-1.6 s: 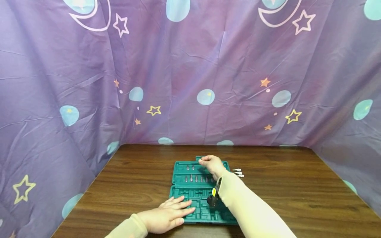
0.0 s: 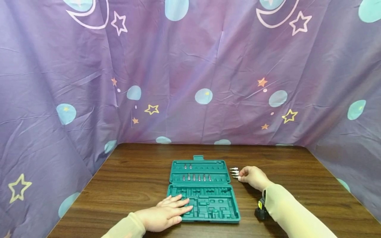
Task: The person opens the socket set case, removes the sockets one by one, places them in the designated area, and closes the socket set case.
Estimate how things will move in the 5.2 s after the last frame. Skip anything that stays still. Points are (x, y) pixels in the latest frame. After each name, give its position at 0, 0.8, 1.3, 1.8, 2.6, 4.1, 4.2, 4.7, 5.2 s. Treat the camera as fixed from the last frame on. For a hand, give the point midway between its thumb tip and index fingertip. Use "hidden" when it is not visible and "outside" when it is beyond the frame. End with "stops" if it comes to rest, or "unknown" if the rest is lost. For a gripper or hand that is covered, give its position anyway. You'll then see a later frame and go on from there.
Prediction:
small silver bit socket: (190, 167) (190, 167) (190, 167) (191, 167) (191, 168) (197, 162) (201, 162) (219, 163) (233, 172)
right hand: (243, 177) (241, 171) (213, 160) (197, 164) (199, 166) (203, 162) (206, 161) (224, 163) (240, 172)

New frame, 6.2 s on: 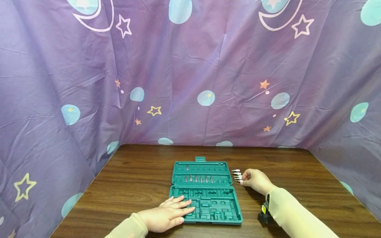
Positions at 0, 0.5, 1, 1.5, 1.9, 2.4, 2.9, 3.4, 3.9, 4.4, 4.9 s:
small silver bit socket: (188, 168) (188, 168) (188, 168) (188, 168) (188, 169) (188, 170) (187, 169) (188, 164) (200, 161) (221, 164) (236, 172)
right hand: (246, 181) (244, 176) (212, 163) (195, 166) (194, 168) (197, 168) (193, 167) (193, 164) (205, 162) (226, 163) (242, 172)

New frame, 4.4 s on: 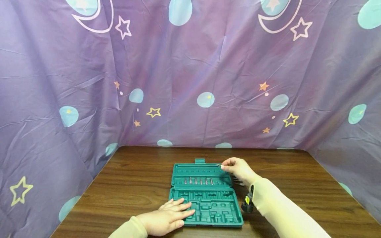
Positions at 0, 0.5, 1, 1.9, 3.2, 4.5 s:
green plastic socket set case: (204, 192) (204, 192) (204, 192) (204, 192) (204, 192) (200, 184)
small silver bit socket: (220, 165) (236, 174) (239, 184) (239, 184) (242, 185) (242, 185)
right hand: (226, 165) (241, 174) (245, 184) (246, 184) (204, 171) (214, 173)

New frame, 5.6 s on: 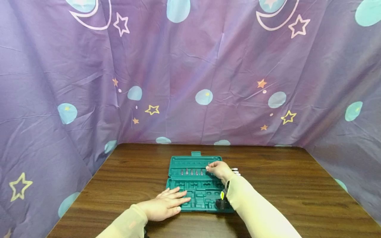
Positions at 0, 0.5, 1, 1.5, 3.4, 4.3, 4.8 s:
small silver bit socket: (208, 167) (224, 167) (237, 176) (242, 185) hidden (241, 185) (241, 185)
right hand: (211, 166) (228, 167) (242, 175) (246, 184) (232, 171) (207, 171) (207, 172)

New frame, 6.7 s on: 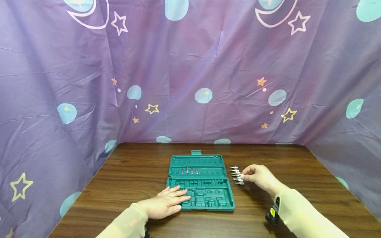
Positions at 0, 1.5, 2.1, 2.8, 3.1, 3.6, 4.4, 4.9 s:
small silver bit socket: (241, 176) (237, 198) stops
small silver bit socket: (197, 171) (197, 171) (197, 171) (196, 172) (197, 171) (197, 171) (214, 165) (234, 176)
right hand: (245, 175) (239, 174) (207, 168) (203, 170) (201, 169) (201, 168) (218, 165) (240, 177)

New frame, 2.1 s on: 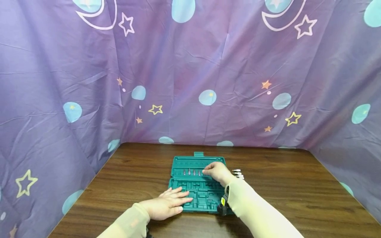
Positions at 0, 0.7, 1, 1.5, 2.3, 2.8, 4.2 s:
small silver bit socket: (243, 200) (243, 200) (243, 200) (243, 200) (243, 200) (243, 200) (242, 210)
small silver bit socket: (199, 173) (198, 174) (199, 173) (199, 172) (216, 167) (237, 179) (243, 189)
right hand: (210, 170) (205, 172) (203, 171) (203, 170) (221, 167) (242, 180) (246, 201)

